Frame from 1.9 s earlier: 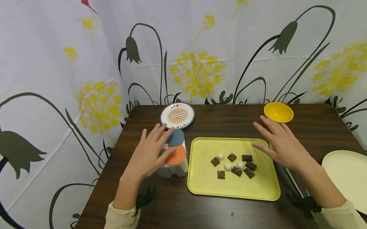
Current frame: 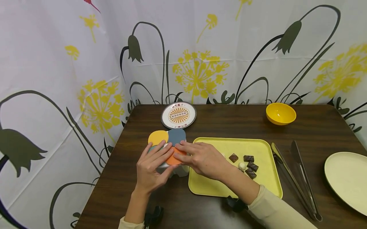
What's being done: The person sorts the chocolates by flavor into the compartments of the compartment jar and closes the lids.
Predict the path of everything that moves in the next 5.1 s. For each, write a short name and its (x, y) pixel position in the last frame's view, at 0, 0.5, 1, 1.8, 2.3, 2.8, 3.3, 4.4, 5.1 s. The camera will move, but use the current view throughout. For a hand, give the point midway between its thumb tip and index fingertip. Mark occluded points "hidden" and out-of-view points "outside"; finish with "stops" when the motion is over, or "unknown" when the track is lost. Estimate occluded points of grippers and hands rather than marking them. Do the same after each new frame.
orange jar lid: (175, 156) (176, 156) (175, 156) (172, 154) (171, 149) (171, 146) stops
metal tongs: (298, 178) (298, 178) (298, 178) (298, 178) (298, 178) (298, 178) (298, 178) (293, 167) (294, 170)
left hand: (168, 156) (168, 156) (167, 155) (171, 149) (167, 145) stops
right hand: (172, 158) (171, 158) (171, 158) (168, 152) (169, 147) (175, 145) (187, 149) (284, 162) (288, 168)

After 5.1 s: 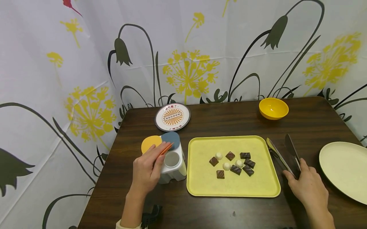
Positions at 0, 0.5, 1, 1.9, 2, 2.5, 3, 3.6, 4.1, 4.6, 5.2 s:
metal tongs: (290, 164) (291, 160) (270, 160) (264, 158) (264, 158) (267, 160) (269, 160) (277, 163) (275, 161) (258, 152) (207, 154)
dark rectangular chocolate: (245, 155) (245, 155) (245, 155) (247, 154) (248, 154) (254, 154) (259, 157) (263, 153) (259, 151) (241, 144) (190, 151)
right hand: (284, 163) (286, 159) (264, 159) (256, 158) (257, 158) (261, 160) (264, 160) (274, 166) (273, 163) (257, 157) (210, 157)

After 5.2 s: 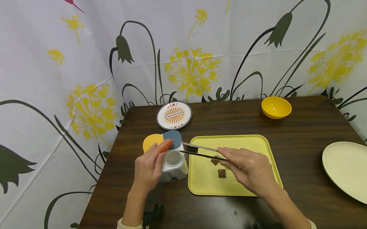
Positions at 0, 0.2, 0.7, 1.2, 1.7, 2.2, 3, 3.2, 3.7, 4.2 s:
metal tongs: (210, 153) (200, 156) (193, 160) (205, 157) (252, 150) (274, 162) (275, 166) stops
dark rectangular chocolate: (192, 149) (182, 153) hidden hidden hidden hidden hidden hidden hidden hidden
right hand: (212, 156) (202, 158) (194, 161) (206, 159) (248, 154) (271, 164) (272, 169) stops

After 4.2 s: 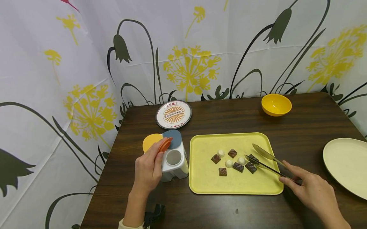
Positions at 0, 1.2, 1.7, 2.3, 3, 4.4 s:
metal tongs: (275, 165) (268, 157) (248, 150) (205, 156) (195, 160) (270, 160)
dark rectangular chocolate: (253, 160) (249, 146) (225, 142) (182, 154) hidden hidden
right hand: (271, 169) (269, 162) (248, 155) (207, 157) (198, 162) (270, 166)

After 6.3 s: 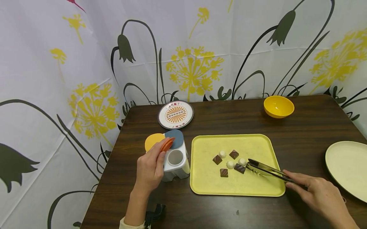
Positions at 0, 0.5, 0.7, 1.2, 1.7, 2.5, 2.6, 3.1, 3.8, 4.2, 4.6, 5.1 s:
metal tongs: (275, 172) (277, 170) (274, 165) (251, 158) (222, 156) (200, 159) (200, 159) (208, 158) (254, 164) (261, 172) stops
dark rectangular chocolate: (252, 165) (253, 160) (250, 156) (224, 151) (197, 153) (175, 158) (175, 158) hidden hidden hidden hidden hidden
right hand: (275, 176) (276, 173) (276, 170) (254, 162) (227, 160) (203, 160) (203, 160) (209, 159) (253, 167) (260, 175) stops

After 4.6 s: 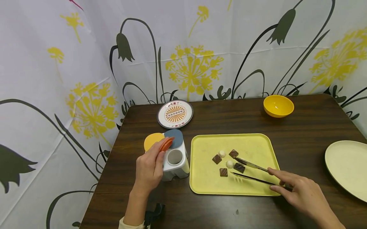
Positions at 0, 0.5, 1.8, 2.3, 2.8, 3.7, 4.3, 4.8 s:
metal tongs: (261, 174) (261, 174) (260, 170) (260, 169) (268, 177) (260, 164) (226, 154) (202, 155)
dark rectangular chocolate: (239, 167) (239, 167) (239, 164) (248, 175) (248, 175) (238, 158) (204, 152) (181, 156)
right hand: (260, 177) (259, 177) (259, 174) (260, 172) (266, 179) (260, 169) (229, 157) (203, 157)

